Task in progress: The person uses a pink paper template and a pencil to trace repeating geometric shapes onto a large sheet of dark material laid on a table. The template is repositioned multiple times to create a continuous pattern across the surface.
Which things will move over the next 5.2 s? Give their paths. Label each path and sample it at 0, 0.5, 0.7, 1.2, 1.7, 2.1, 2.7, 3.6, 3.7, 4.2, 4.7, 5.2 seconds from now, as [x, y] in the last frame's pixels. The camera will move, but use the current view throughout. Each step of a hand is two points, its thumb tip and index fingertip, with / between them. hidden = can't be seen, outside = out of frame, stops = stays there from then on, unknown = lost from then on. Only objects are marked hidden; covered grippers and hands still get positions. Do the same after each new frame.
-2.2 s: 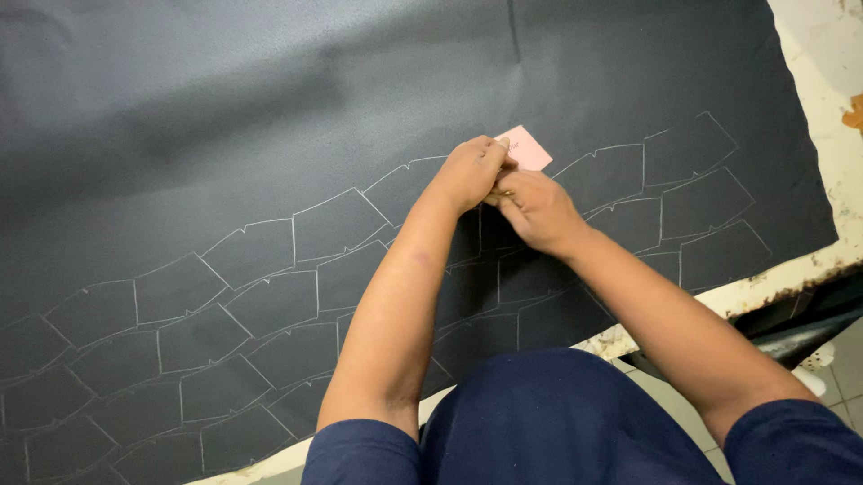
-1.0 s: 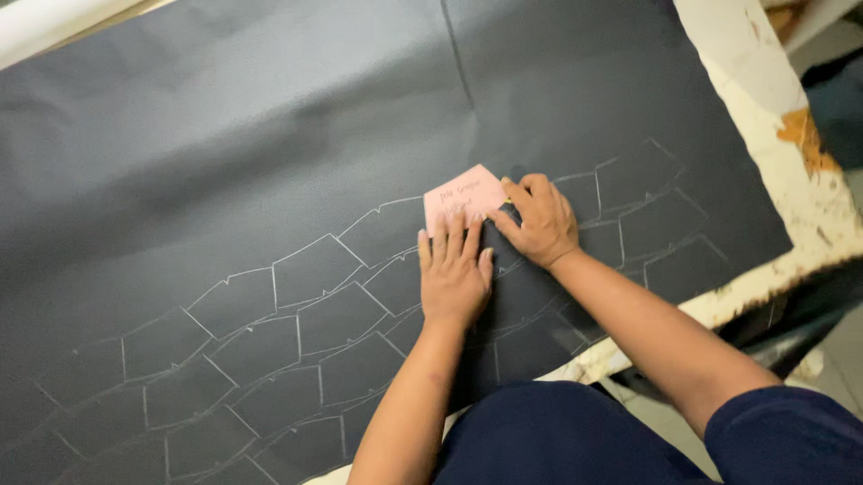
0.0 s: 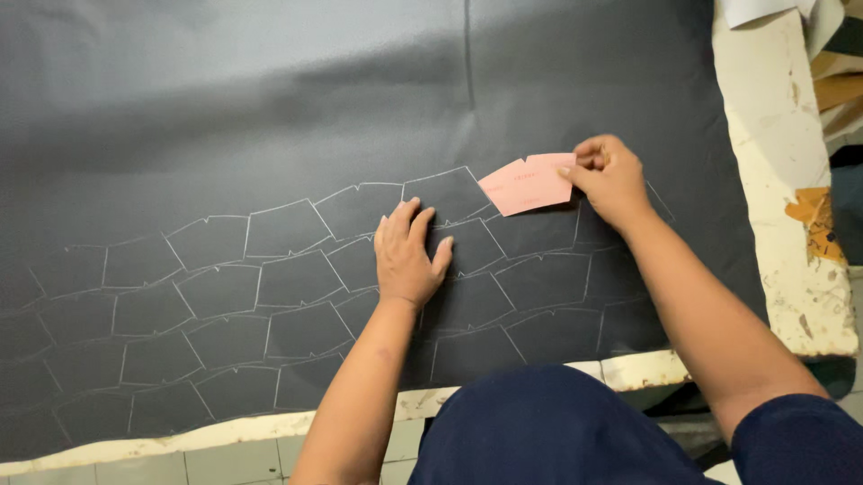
pink paper template: [529, 185] [519, 170] [521, 170] [522, 171] [521, 171] [522, 173] [520, 172] [521, 169] [522, 170] [510, 177] stops
thin yellow pencil: hidden hidden hidden hidden hidden hidden [580, 143] [490, 184] [482, 177] [489, 149] [527, 139] [541, 135]
left hand: [450, 244]/[428, 211] [476, 184]/[469, 162] [480, 183]/[470, 164] [483, 182]/[474, 169] [488, 185]/[475, 169] [488, 187]/[475, 171] [541, 224]/[528, 190] [562, 247]/[551, 201] [563, 248]/[549, 200] [562, 246]/[535, 192] stops
right hand: [563, 170]/[577, 152] [553, 154]/[564, 143] [553, 155]/[563, 144] [553, 155]/[564, 146] [553, 158]/[566, 149] [555, 160]/[568, 151] [550, 159]/[566, 149] [479, 195]/[486, 193] [473, 188]/[479, 185] [477, 155]/[478, 154] [514, 143]/[517, 143] [530, 138]/[532, 138]

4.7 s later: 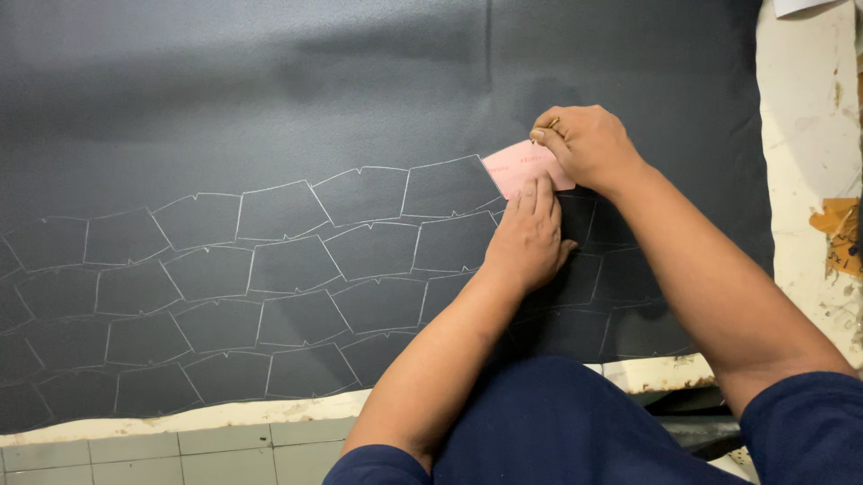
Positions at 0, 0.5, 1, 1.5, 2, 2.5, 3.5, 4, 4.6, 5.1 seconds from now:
pink paper template: [530, 167] [532, 167] [540, 163] [544, 165] [547, 162] [546, 165] [639, 154] [638, 154] [637, 154] [645, 152]
thin yellow pencil: [547, 128] [562, 125] [613, 128] [606, 184] [545, 199] [634, 169] [713, 142] [710, 146] [704, 148] [745, 130]
left hand: [574, 246]/[548, 190] [574, 246]/[553, 186] [566, 194]/[560, 181] [547, 139]/[548, 177] [537, 134]/[552, 169] [528, 197]/[515, 141] [592, 189]/[591, 176] [593, 188]/[590, 177] [593, 188]/[592, 177] [626, 200]/[628, 166]
right hand: [533, 132]/[536, 132] [550, 128]/[552, 127] [600, 130]/[598, 131] [594, 188]/[591, 186] [536, 203]/[531, 198] [619, 174]/[603, 176] [678, 154]/[684, 146] [675, 154]/[685, 146] [673, 156]/[684, 149] [748, 100]/[730, 106]

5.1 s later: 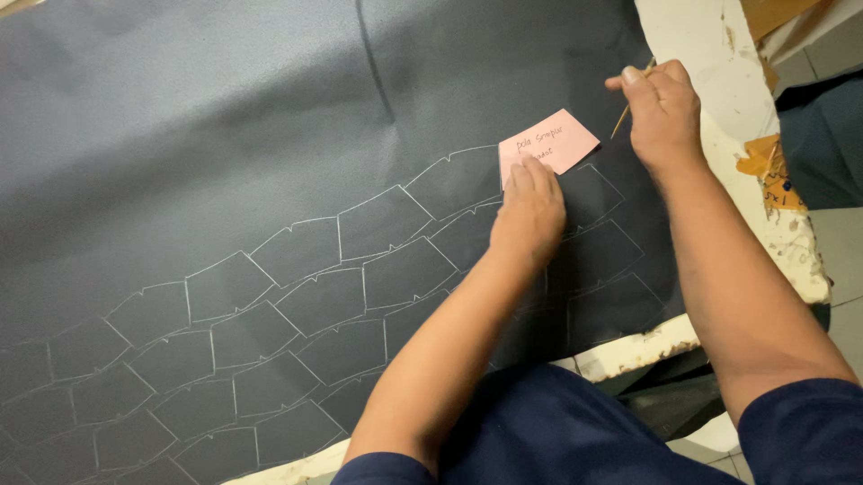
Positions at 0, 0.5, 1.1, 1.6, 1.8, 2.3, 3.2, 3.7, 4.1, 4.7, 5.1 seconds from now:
pink paper template: [546, 145] [548, 138] [531, 150] [532, 151] [539, 146] [546, 143] [559, 140] [559, 141] [560, 141] [553, 145] [512, 164]
thin yellow pencil: [630, 104] [508, 167] [513, 126] [522, 123] [539, 115] [589, 97] [581, 162] [581, 166] [572, 172] [606, 219] [653, 302]
left hand: [541, 195]/[535, 162] [564, 210]/[564, 174] [561, 204]/[552, 162] [561, 207]/[558, 162] [563, 210]/[555, 157] [557, 213]/[559, 150] [546, 126]/[549, 161] [545, 128]/[548, 162] [545, 126]/[548, 161] [546, 182]/[531, 133] [518, 196]/[488, 185]
right hand: [621, 76]/[610, 84] [498, 173]/[503, 175] [501, 130]/[502, 134] [507, 129]/[508, 133] [526, 119]/[529, 124] [573, 98]/[575, 100] [569, 166]/[567, 165] [570, 170]/[568, 164] [560, 179]/[558, 171] [612, 215]/[600, 211] [653, 307]/[646, 293]

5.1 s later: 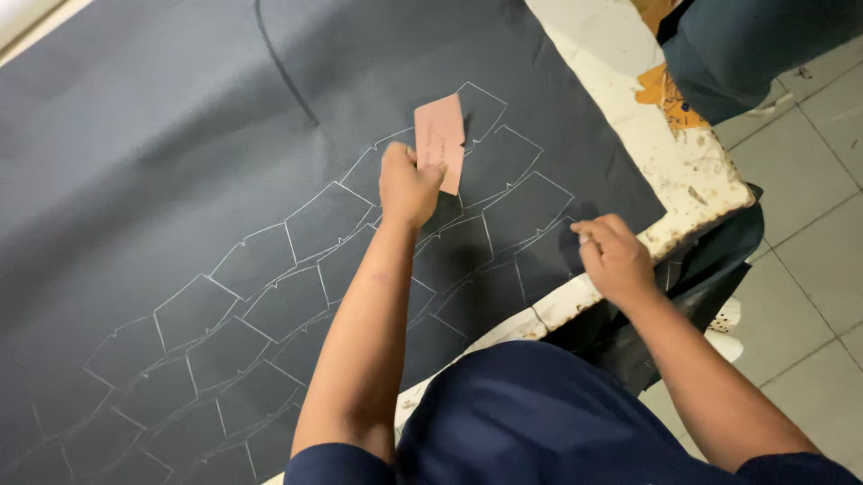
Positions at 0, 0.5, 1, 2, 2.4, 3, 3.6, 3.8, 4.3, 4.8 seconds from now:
pink paper template: [440, 143] [388, 253] [409, 315] [228, 356] [31, 379] stops
thin yellow pencil: [583, 234] [518, 211] [412, 266] [219, 367] [12, 386] outside outside outside outside outside
large dark sheet of material: [260, 252] [260, 252] [260, 252] [260, 252] [260, 252] [228, 280] [251, 270] [261, 275] [283, 289] [255, 296]
left hand: [441, 166]/[413, 162] [407, 284]/[389, 281] [392, 354]/[383, 345] outside outside outside outside outside outside outside
right hand: [584, 239]/[575, 227] [517, 221]/[516, 192] [413, 320]/[422, 314] [212, 385]/[227, 373] outside/[13, 371] outside outside/[239, 482] outside outside outside

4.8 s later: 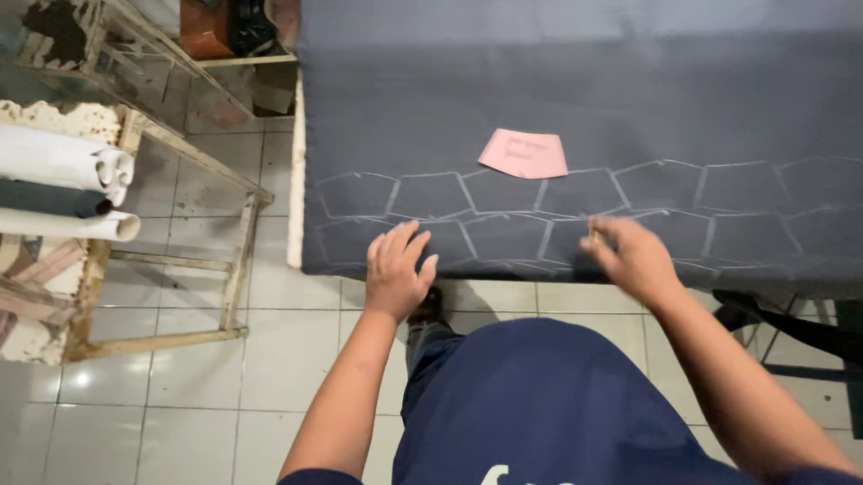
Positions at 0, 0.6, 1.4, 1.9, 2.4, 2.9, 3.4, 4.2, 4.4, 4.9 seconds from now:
pink paper template: [525, 154] [472, 168] [365, 147] [351, 145] [351, 144] [352, 146] [358, 150] [343, 139] stops
thin yellow pencil: [592, 233] [524, 144] [415, 140] [405, 139] [399, 138] [399, 137] [402, 140] [329, 151] [329, 155] [322, 124]
left hand: [433, 259]/[425, 235] [339, 185]/[330, 159] [338, 173]/[319, 147] [332, 173]/[324, 149] [335, 168]/[328, 127] [341, 174]/[339, 146] [359, 177]/[370, 163] [388, 196]/[380, 162] [391, 197]/[383, 172] [391, 197]/[386, 163]
right hand: [585, 246]/[594, 225] [504, 162]/[517, 160] [401, 169]/[418, 139] [392, 167]/[405, 135] [386, 179]/[402, 134] [386, 176]/[403, 135] [390, 176]/[405, 138] [321, 156]/[337, 159] [324, 158]/[334, 155] [314, 128]/[323, 126]

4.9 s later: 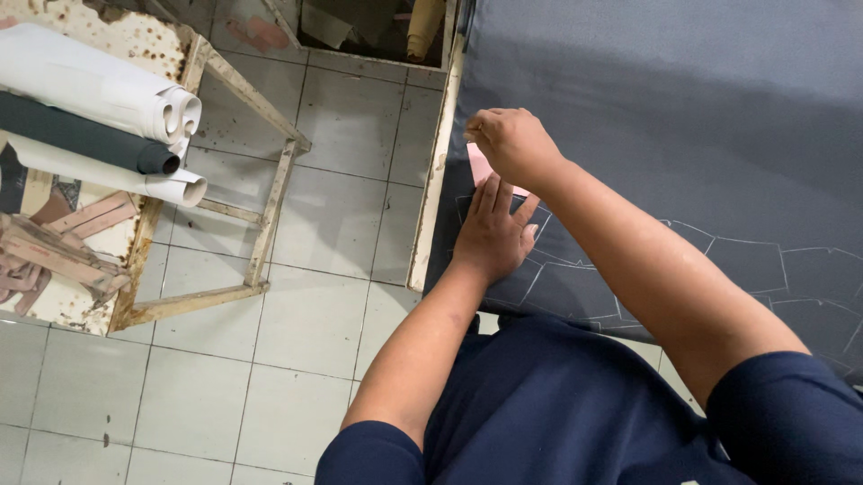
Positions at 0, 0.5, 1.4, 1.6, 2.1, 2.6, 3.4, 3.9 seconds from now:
pink paper template: [502, 166] [510, 168] [513, 167] [515, 167] [521, 169] [522, 165] [590, 194] [592, 184]
thin yellow pencil: [475, 129] [527, 134] [578, 155] [580, 157] [558, 195] [502, 186] [641, 196] [652, 189]
left hand: [533, 229]/[538, 189] [532, 229]/[537, 190] [524, 196]/[529, 181] [529, 179]/[524, 180] [536, 137]/[521, 176] [517, 120]/[517, 165] [561, 197]/[563, 197] [545, 200]/[544, 192]
right hand: [467, 133]/[472, 130] [524, 134]/[526, 131] [573, 154]/[576, 151] [574, 156]/[577, 152] [553, 200]/[554, 195] [504, 195]/[499, 185] [631, 193]/[614, 206] [624, 197]/[633, 198]

